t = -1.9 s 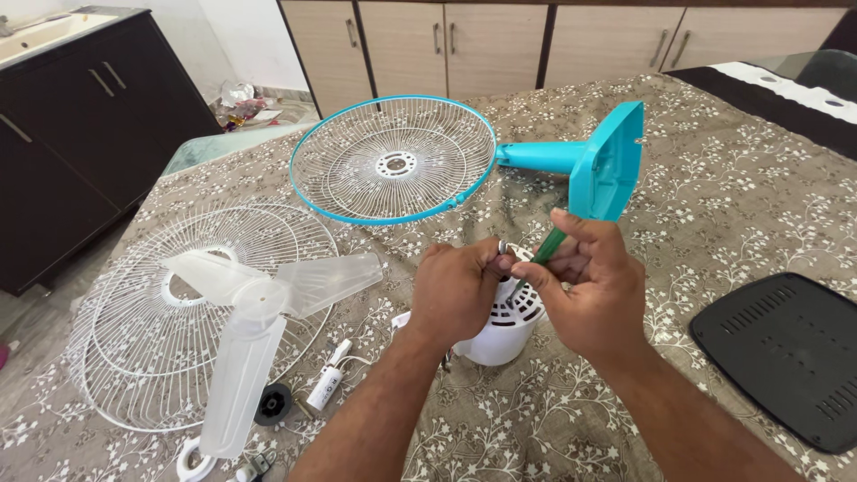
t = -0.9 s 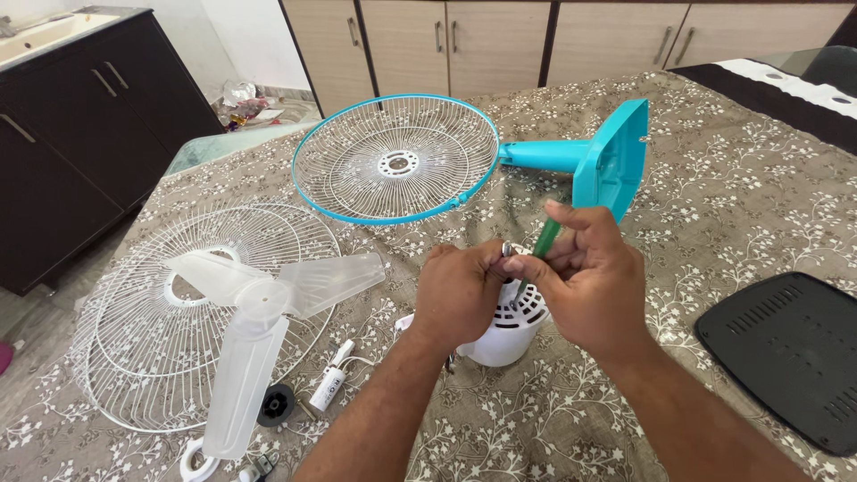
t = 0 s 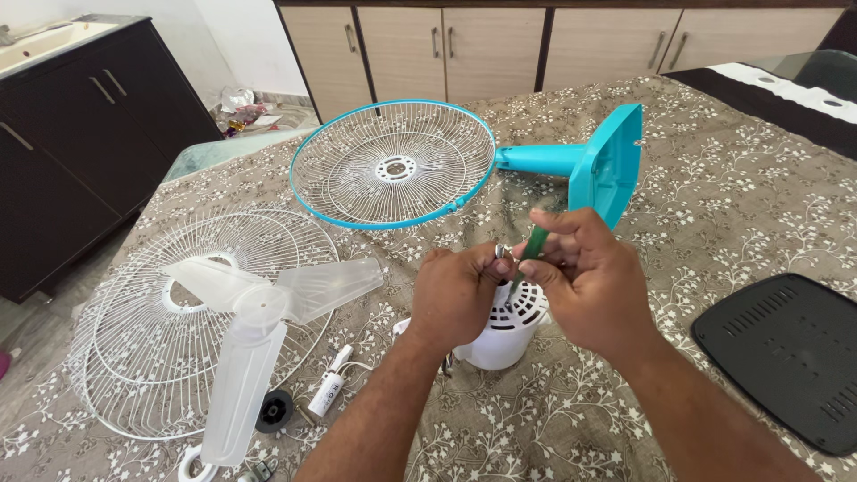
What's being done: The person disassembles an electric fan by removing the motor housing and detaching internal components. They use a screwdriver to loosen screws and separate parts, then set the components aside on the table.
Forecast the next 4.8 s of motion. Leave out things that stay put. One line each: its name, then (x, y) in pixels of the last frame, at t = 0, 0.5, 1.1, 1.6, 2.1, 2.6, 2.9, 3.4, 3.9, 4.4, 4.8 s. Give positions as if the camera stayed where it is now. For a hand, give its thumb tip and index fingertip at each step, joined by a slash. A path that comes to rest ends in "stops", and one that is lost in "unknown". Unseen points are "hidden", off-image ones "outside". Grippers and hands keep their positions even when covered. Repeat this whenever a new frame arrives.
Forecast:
green-handled screwdriver: (529, 254) (526, 255) (531, 255) (525, 259) (522, 255) (515, 258) (527, 264) (516, 259) (526, 258) (522, 265) (509, 266)
right hand: (522, 261)/(533, 216) (511, 258)/(533, 224) (517, 255)/(540, 227) (514, 269)/(534, 237) (518, 265)/(531, 227) (498, 271)/(517, 232) (517, 274)/(531, 238) (509, 270)/(516, 236) (506, 266)/(535, 240) (505, 273)/(525, 255) (509, 279)/(506, 245)

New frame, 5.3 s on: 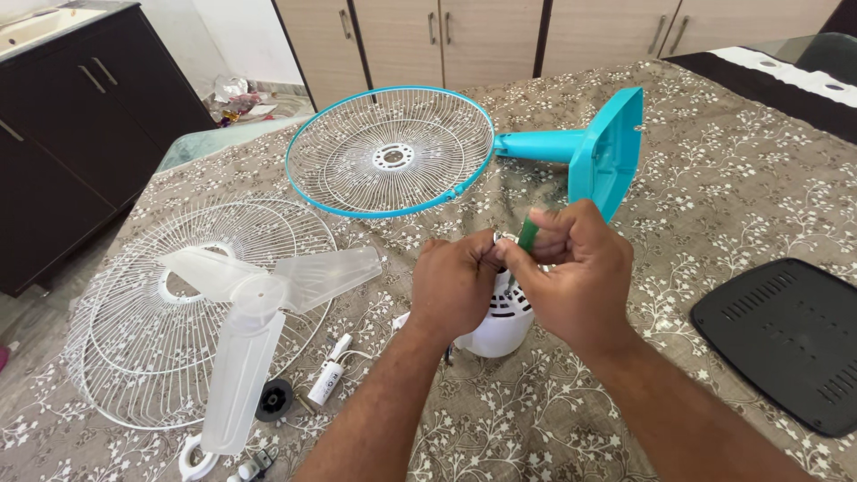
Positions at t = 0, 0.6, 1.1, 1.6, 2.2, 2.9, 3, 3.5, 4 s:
right hand: (504, 243)/(539, 225) (503, 253)/(541, 231) (513, 259)/(529, 235) (516, 265)/(537, 228) (507, 255)/(552, 217) (506, 248)/(547, 221) (496, 250)/(531, 225) (524, 248)/(557, 189) (519, 256)/(541, 196)

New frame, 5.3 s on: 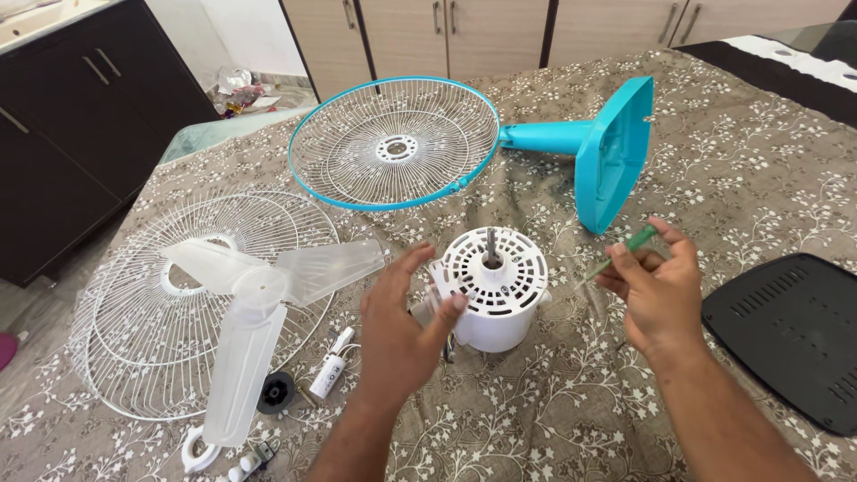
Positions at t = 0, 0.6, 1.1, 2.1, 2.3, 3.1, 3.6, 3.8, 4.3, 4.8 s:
white fan motor housing: (490, 291) (495, 293) (503, 295) (501, 298) (497, 296) (463, 240) (467, 239) (472, 238) (502, 249) (496, 265)
green-handled screwdriver: (624, 249) (563, 204) (567, 208) (564, 195) (551, 213) (505, 279) (509, 281) (510, 281) (582, 266) (559, 298)
left hand: (466, 298)/(426, 248) (500, 348)/(433, 264) (503, 352)/(443, 262) (508, 355)/(446, 269) (502, 346)/(435, 266) (464, 284)/(411, 224) (460, 270)/(436, 225) (466, 265)/(449, 228) (498, 277)/(493, 261) (447, 295)/(452, 265)
right hand: (618, 249)/(650, 224) (555, 221)/(586, 161) (559, 226)/(587, 166) (523, 242)/(549, 219) (535, 245)/(548, 231) (564, 297)/(575, 289) (507, 317)/(498, 285) (509, 312)/(508, 301) (582, 284)/(565, 294) (529, 321)/(534, 320)

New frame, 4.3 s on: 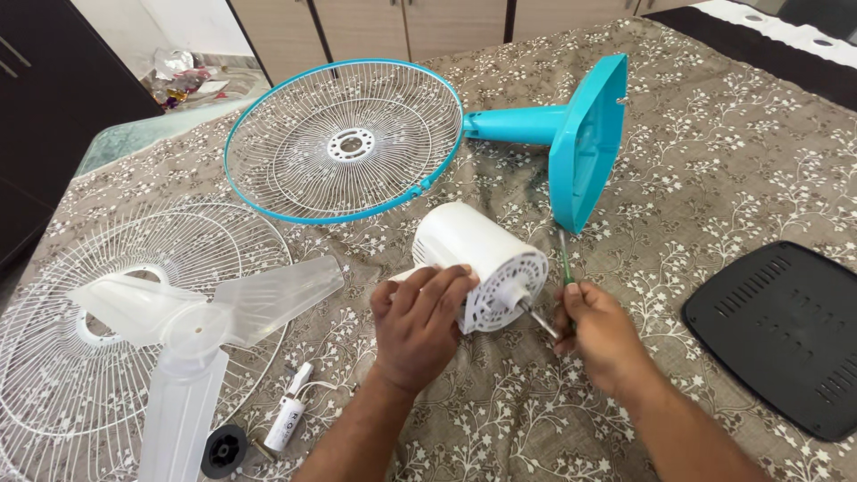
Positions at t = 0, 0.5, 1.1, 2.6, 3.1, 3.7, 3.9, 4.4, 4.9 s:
white fan motor housing: (477, 265) (474, 276) (458, 287) (457, 286) (457, 286) (457, 286) (457, 286) (457, 286) (456, 275)
green-handled screwdriver: (568, 277) (545, 321) (544, 338) (628, 333) (638, 337) (669, 355) stops
small metal screw: hidden hidden hidden hidden hidden (493, 407) (494, 403) (544, 370) hidden
left hand: (475, 295)/(468, 278) (421, 313)/(423, 282) (364, 339)/(373, 299) (364, 385)/(360, 371) (367, 396)/(356, 373) (496, 418)/(488, 398) (500, 413)/(488, 393) (482, 393)/(482, 374) (491, 362)/(490, 356)
right hand: (568, 287)/(550, 299) (512, 334)/(518, 332) (508, 344)/(522, 346) (613, 334)/(622, 312) (613, 331)/(632, 304) (514, 424)/(499, 406) (513, 424)/(502, 407) (545, 378)/(548, 374) (541, 378)/(546, 377)

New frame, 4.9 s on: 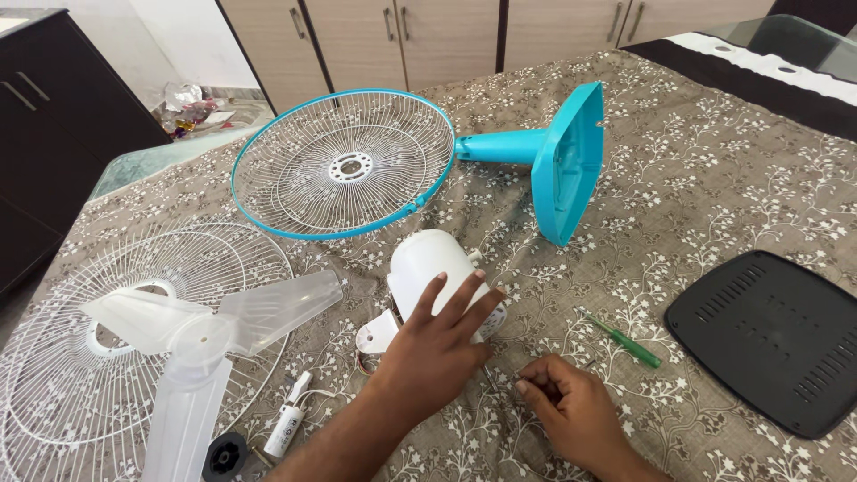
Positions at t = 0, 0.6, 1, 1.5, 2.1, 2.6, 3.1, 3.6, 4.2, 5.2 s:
white fan motor housing: (441, 287) (434, 275) (433, 285) (430, 292) (431, 317) (445, 326) (454, 338) (461, 343) (471, 345) (472, 342)
left hand: (474, 367)/(473, 362) (440, 274)/(450, 268) (429, 250)/(413, 258) (421, 255)/(403, 269) (433, 293)/(414, 283) (444, 313)/(442, 291) (444, 319)/(451, 307) (450, 325)/(463, 310) (470, 327)/(482, 317) (484, 321)/(487, 311)
right hand: (523, 384)/(528, 384) (519, 386)/(523, 386) (520, 383)/(524, 382) (532, 368)/(526, 380) (585, 261)/(596, 258) (531, 301)/(528, 292) (482, 340)/(473, 331) (483, 352)/(473, 339) (495, 356)/(494, 346) (490, 367)/(497, 349)

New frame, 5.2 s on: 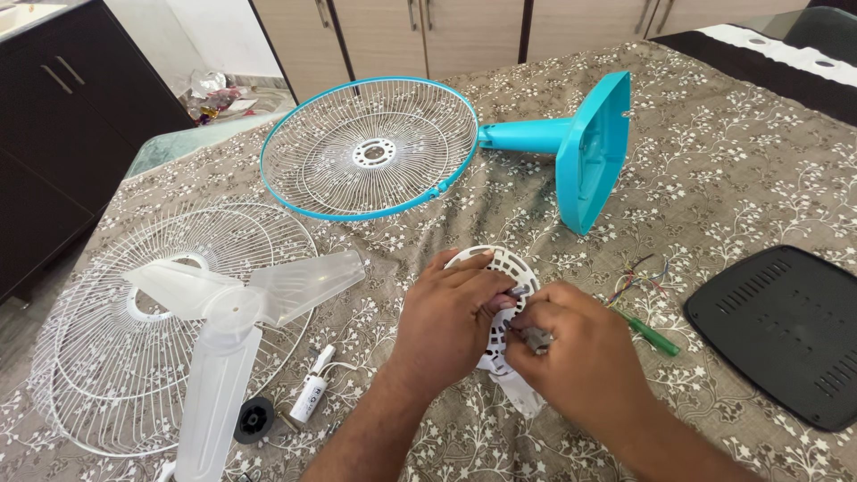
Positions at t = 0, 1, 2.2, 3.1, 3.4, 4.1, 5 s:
white fan motor housing: (493, 317) (499, 322) (452, 291) stops
green-handled screwdriver: (644, 331) (644, 331) hidden (575, 304) (578, 251) (466, 230) (445, 240)
left hand: (507, 296)/(509, 286) (499, 305)/(516, 291) (385, 276)/(395, 238) (436, 307)/(379, 256) (434, 311)/(383, 259) (430, 279)/(400, 231) (430, 284)/(395, 231)
right hand: (510, 342)/(518, 325) (506, 327)/(517, 327) (613, 329)/(616, 304) (580, 258)/(574, 232) (578, 251)/(559, 233) (460, 245)/(493, 163) (458, 247)/(466, 178)

